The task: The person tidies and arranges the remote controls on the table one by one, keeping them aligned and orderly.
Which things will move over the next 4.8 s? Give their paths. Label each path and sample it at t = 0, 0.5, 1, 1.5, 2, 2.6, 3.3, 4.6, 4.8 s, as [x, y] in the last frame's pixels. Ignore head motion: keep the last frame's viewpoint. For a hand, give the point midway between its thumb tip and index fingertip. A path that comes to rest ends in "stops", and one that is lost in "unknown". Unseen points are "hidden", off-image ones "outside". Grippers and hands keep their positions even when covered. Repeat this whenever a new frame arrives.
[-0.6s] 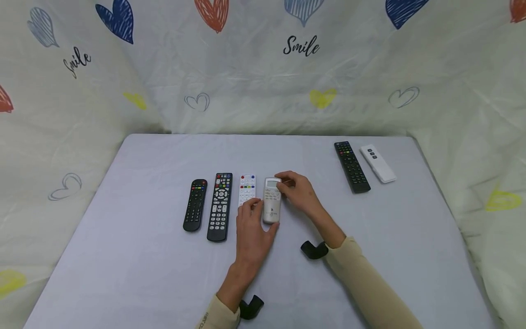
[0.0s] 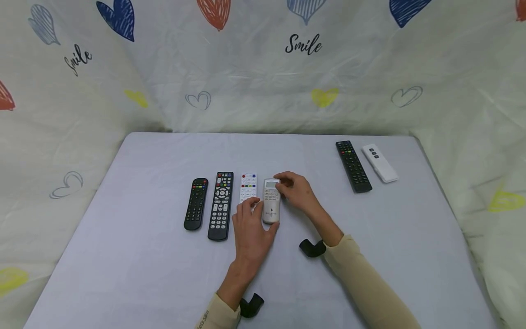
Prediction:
left hand: [278, 213] [278, 216] [279, 215] [288, 207] [303, 206] [319, 208] [328, 205] [353, 189] [354, 187]
right hand: [282, 182] [283, 183] [283, 184] [295, 182] [322, 172] [353, 163] [365, 161] [370, 156] [369, 154]

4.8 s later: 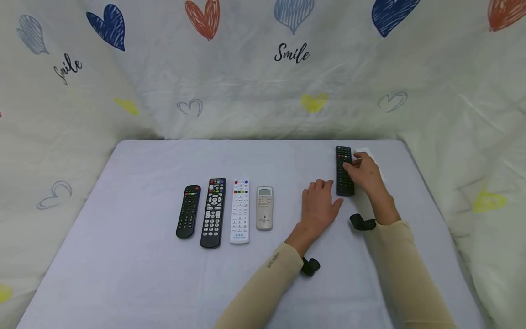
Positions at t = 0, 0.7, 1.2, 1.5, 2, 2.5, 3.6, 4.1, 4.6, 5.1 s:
long black remote with dark buttons: [344, 171] [344, 171] [341, 174] [342, 176] [338, 179] [333, 182] [325, 185] [321, 188] [318, 192] [316, 196]
left hand: [345, 191] [347, 190] [348, 190] [348, 190] [344, 193] [338, 197] [330, 201] [326, 204] [324, 208] [322, 213]
right hand: [359, 158] [357, 155] [355, 156] [353, 158] [350, 161] [345, 163] [340, 164] [335, 166] [330, 170] [329, 174]

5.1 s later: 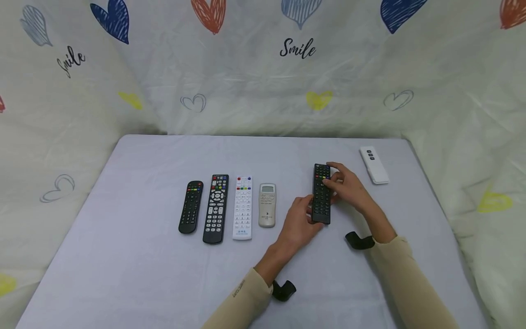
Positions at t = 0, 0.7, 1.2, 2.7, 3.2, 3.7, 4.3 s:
long black remote with dark buttons: [321, 194] [316, 197] [309, 201] [300, 208] [297, 209] [295, 212] [295, 213]
left hand: [326, 211] [320, 215] [315, 219] [307, 227] [303, 229] [301, 231] [300, 233]
right hand: [333, 172] [326, 175] [320, 178] [309, 184] [305, 186] [303, 189] [303, 190]

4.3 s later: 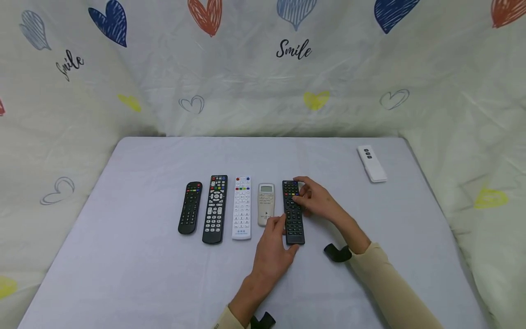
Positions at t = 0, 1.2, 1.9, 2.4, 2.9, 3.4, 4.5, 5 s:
left hand: [299, 231] [329, 216] [343, 212] [350, 208] [351, 202] [356, 199] [359, 192] [364, 189]
right hand: [301, 189] [333, 175] [362, 165] [370, 164] [376, 162] [384, 160] [390, 164] [391, 160]

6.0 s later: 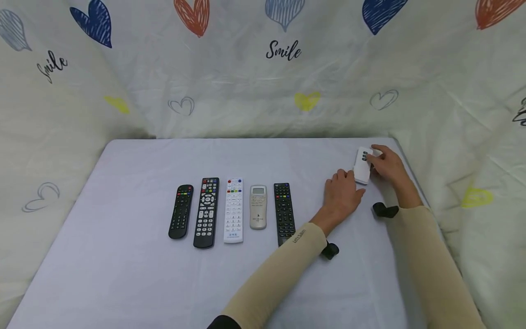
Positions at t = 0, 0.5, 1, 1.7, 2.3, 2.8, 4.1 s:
white remote with three dark buttons: [362, 165] [360, 169] [359, 172] [357, 173] [350, 174] [346, 178] [334, 191]
left hand: [365, 183] [363, 181] [362, 183] [361, 185] [356, 185] [350, 187] [340, 200]
right hand: [378, 150] [374, 156] [372, 158] [370, 159] [364, 159] [357, 162] [343, 172]

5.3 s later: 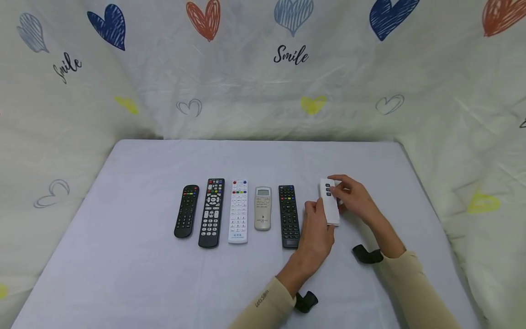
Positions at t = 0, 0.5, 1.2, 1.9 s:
white remote with three dark buttons: [330, 202] [324, 207] [320, 212] [319, 214]
left hand: [338, 212] [330, 217] [326, 223] [323, 227]
right hand: [337, 184] [331, 188] [325, 193] [325, 195]

